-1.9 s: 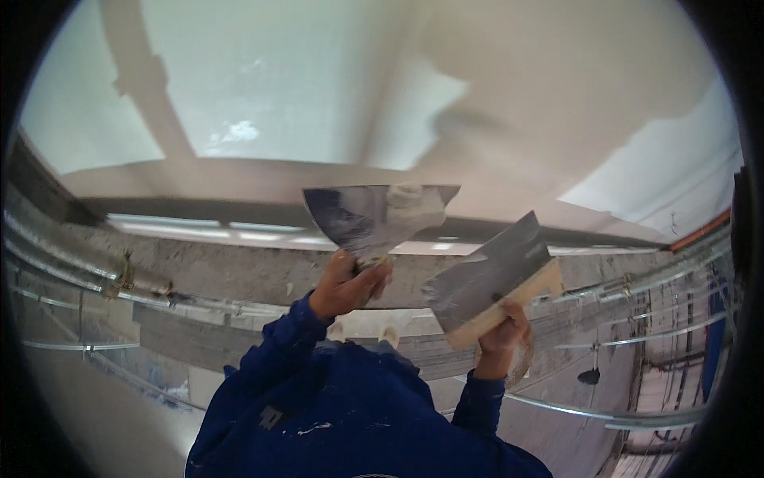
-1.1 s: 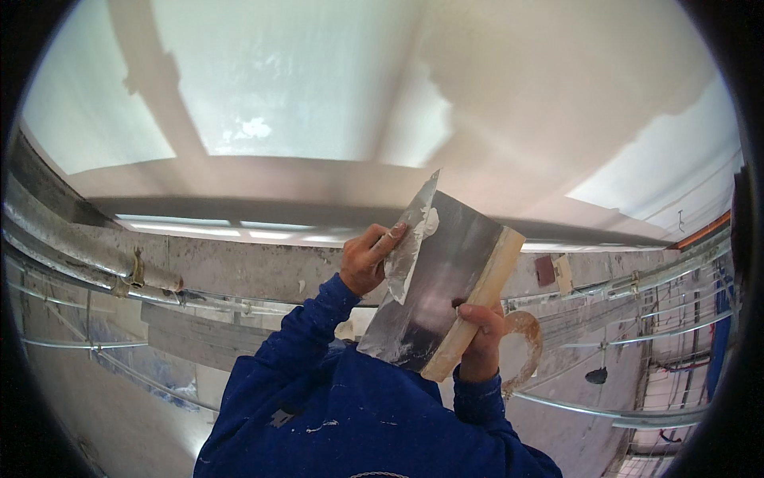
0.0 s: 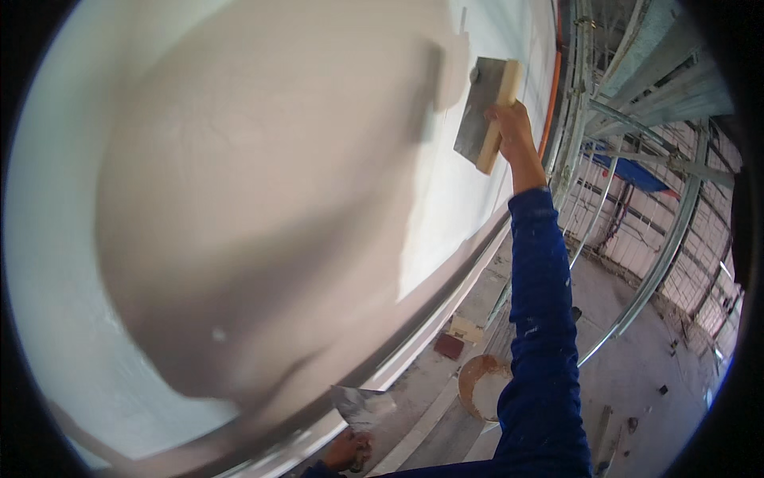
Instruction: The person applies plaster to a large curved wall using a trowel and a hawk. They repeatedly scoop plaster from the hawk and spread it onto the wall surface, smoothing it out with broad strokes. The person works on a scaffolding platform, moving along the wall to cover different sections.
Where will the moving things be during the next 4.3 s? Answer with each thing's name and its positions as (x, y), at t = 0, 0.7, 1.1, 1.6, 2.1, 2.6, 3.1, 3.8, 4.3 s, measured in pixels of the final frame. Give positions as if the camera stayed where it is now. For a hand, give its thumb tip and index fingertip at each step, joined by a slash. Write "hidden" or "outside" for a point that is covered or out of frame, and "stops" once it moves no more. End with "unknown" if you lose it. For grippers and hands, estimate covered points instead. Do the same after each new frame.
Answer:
triangular metal putty knife: (362, 415) (359, 405) (359, 401) (357, 399) (359, 393) (365, 397) (364, 396) stops
rectangular steel trowel with wooden grip: (487, 114) (447, 75) (468, 80) (476, 62) (474, 66) (478, 66) (457, 52) (456, 35) (463, 41)
left hand: (366, 438)/(367, 440) (365, 431)/(367, 428) (361, 423)/(360, 423) (362, 424)/(362, 421) (362, 416)/(362, 416) (367, 422)/(367, 420) (363, 424)/(365, 425) (360, 417)/(361, 417) (359, 420)/(358, 416)
right hand: (488, 114)/(490, 104) (450, 67)/(453, 61) (463, 73)/(468, 68) (473, 55)/(476, 50) (469, 55)/(471, 45) (471, 62)/(476, 50) (456, 41)/(458, 37) (453, 21)/(454, 16) (460, 24)/(464, 20)

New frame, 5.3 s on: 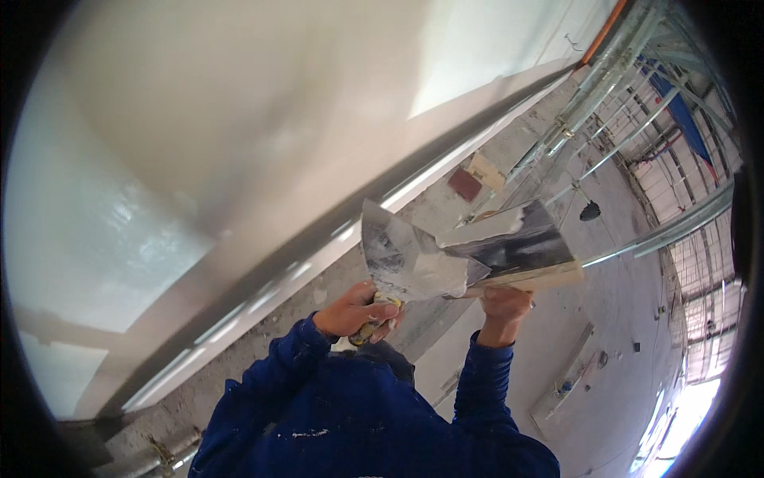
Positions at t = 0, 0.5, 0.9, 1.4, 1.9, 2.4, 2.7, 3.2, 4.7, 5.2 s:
triangular metal putty knife: (398, 268) (332, 251) (328, 248) (318, 242) (336, 247) (349, 245) (374, 235) (358, 230) (363, 219) (362, 218)
rectangular steel trowel with wooden grip: (513, 252) (450, 280) (385, 294) (355, 282) (379, 293) (496, 229) outside hidden hidden hidden
left hand: (396, 307)/(394, 315) (353, 272)/(352, 251) (330, 250)/(320, 230) (324, 250)/(310, 225) (320, 249)/(330, 232) (362, 269)/(364, 264) (376, 260)/(379, 265) (358, 254)/(358, 254) (362, 246)/(361, 248) (358, 239)/(357, 242)
right hand: (509, 286)/(512, 249) (474, 289)/(468, 275) (409, 312)/(413, 281) (367, 307)/(377, 264) (383, 319)/(393, 279) (524, 233)/(521, 212) outside unknown

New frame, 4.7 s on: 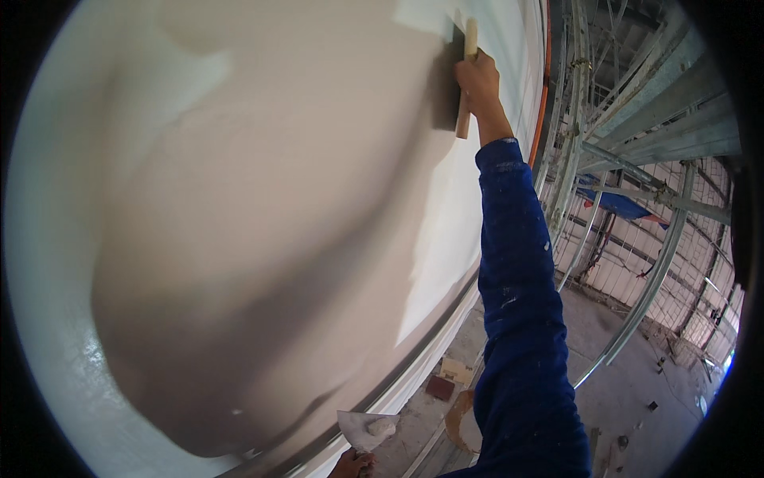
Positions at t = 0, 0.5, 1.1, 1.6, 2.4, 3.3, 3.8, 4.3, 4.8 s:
triangular metal putty knife: (365, 435) (363, 434) (364, 436) (367, 430) (364, 424) (447, 455) (422, 441) (407, 433) (408, 453)
rectangular steel trowel with wooden grip: (464, 79) (489, 72) (495, 74) (477, 56) (456, 32) (525, 421) (498, 429) (473, 463) (444, 471)
left hand: (370, 456)/(368, 458) (364, 451)/(362, 453) (367, 454)/(366, 456) (369, 451)/(369, 451) (367, 449)/(368, 444) outside (442, 464)/(438, 466) (428, 442)/(427, 440) (406, 454)/(411, 439)
right hand: (463, 65)/(467, 57) (488, 61)/(490, 57) (495, 59)/(497, 54) (474, 43)/(475, 38) (458, 11)/(457, 8) (518, 445)/(523, 420) (513, 435)/(506, 424) (498, 458)/(489, 451) (468, 462)/(455, 453)

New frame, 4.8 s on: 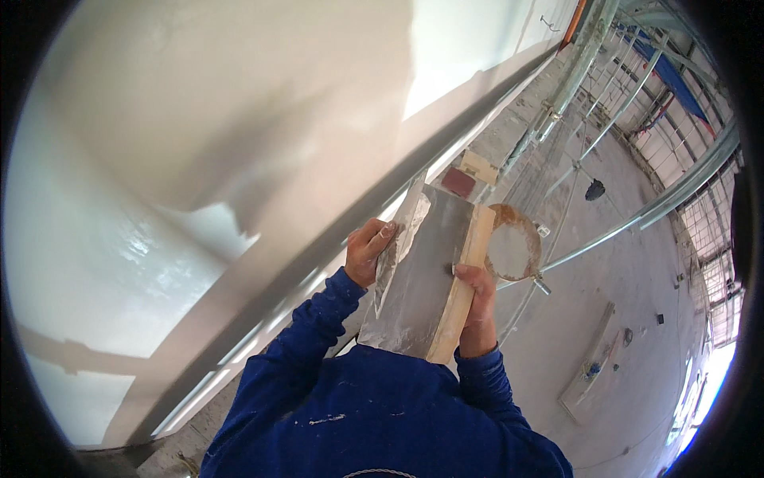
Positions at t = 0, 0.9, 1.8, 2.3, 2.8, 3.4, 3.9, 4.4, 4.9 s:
triangular metal putty knife: (396, 243) (374, 271) (351, 219) (365, 212) (347, 191) (360, 214) (374, 210) (366, 230) (374, 219)
rectangular steel trowel with wooden grip: (432, 274) (501, 254) (490, 271) (427, 265) (414, 250) (398, 243) (401, 251) (494, 167) hidden
left hand: (396, 244)/(397, 221) (360, 291)/(357, 312) (370, 251)/(373, 257) (379, 226)/(376, 215) (380, 215)/(378, 209) (400, 234)/(389, 210) (387, 234)/(363, 198) (381, 254)/(383, 245) (373, 245)/(375, 250)
right hand: (461, 267)/(451, 253) (512, 292)/(515, 266) (507, 273)/(501, 261) (452, 275)/(460, 246) (425, 261)/(431, 241) (406, 255)/(409, 244) (414, 262)/(419, 230) (511, 179)/(519, 163) unknown

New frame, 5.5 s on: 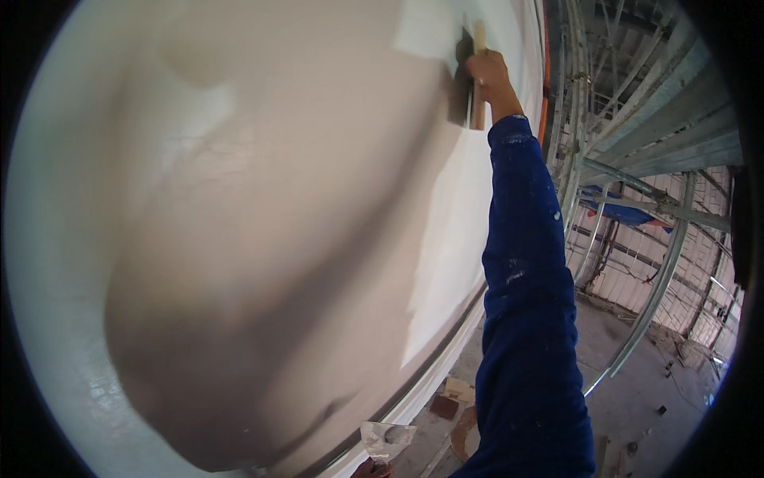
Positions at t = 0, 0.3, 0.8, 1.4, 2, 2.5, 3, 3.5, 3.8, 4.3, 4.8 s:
triangular metal putty knife: (386, 445) (384, 443) (377, 437) (376, 435) (377, 431) (377, 432) (384, 435) (382, 431) (378, 431) (376, 434) (378, 477)
rectangular steel trowel with wooden grip: (475, 76) (504, 78) (461, 62) (471, 56) (477, 49) (486, 62) (505, 53) (484, 47) (504, 46) (457, 55) (512, 398)
left hand: (388, 470)/(391, 468) (387, 469)/(389, 468) (383, 463)/(382, 464) (383, 459)/(382, 459) (382, 458)/(382, 457) (381, 457)/(381, 457) (388, 462)/(385, 462) (383, 456)/(386, 457) (381, 457)/(383, 456) (382, 464)/(381, 464) outside
right hand: (470, 65)/(474, 59) (501, 68)/(504, 62) (461, 51)/(464, 46) (471, 43)/(473, 41) (470, 33)/(472, 34) (484, 52)/(485, 49) (509, 39)/(505, 35) (480, 30)/(479, 23) (500, 32)/(500, 28) (450, 31)/(455, 18) (526, 415)/(528, 391)

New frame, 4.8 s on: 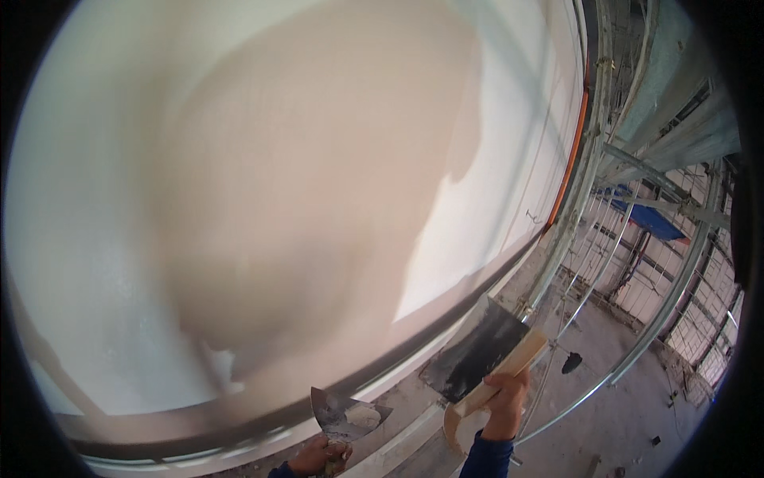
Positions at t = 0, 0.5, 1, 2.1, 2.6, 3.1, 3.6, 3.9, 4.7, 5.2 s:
triangular metal putty knife: (344, 422) (378, 469) (348, 463) (400, 429) (368, 423) (378, 413) (395, 388) (382, 399) (342, 412) (411, 377)
rectangular steel trowel with wooden grip: (485, 355) (473, 454) (451, 468) (467, 410) (463, 387) (472, 364) (476, 253) (465, 245) (389, 284) (444, 361)
left hand: (340, 455)/(346, 447) outside outside (384, 439)/(396, 423) (375, 434)/(381, 442) (384, 427)/(387, 434) (406, 401)/(408, 408) (393, 412)/(398, 419) (353, 430)/(352, 431) (412, 396)/(413, 397)
right hand: (496, 378)/(503, 353) outside/(488, 448) (469, 477)/(470, 466) (481, 403)/(467, 400) (471, 392)/(468, 388) (479, 370)/(478, 366) (473, 259)/(475, 249) (462, 249)/(470, 234) (384, 310)/(395, 281) (445, 381)/(438, 366)

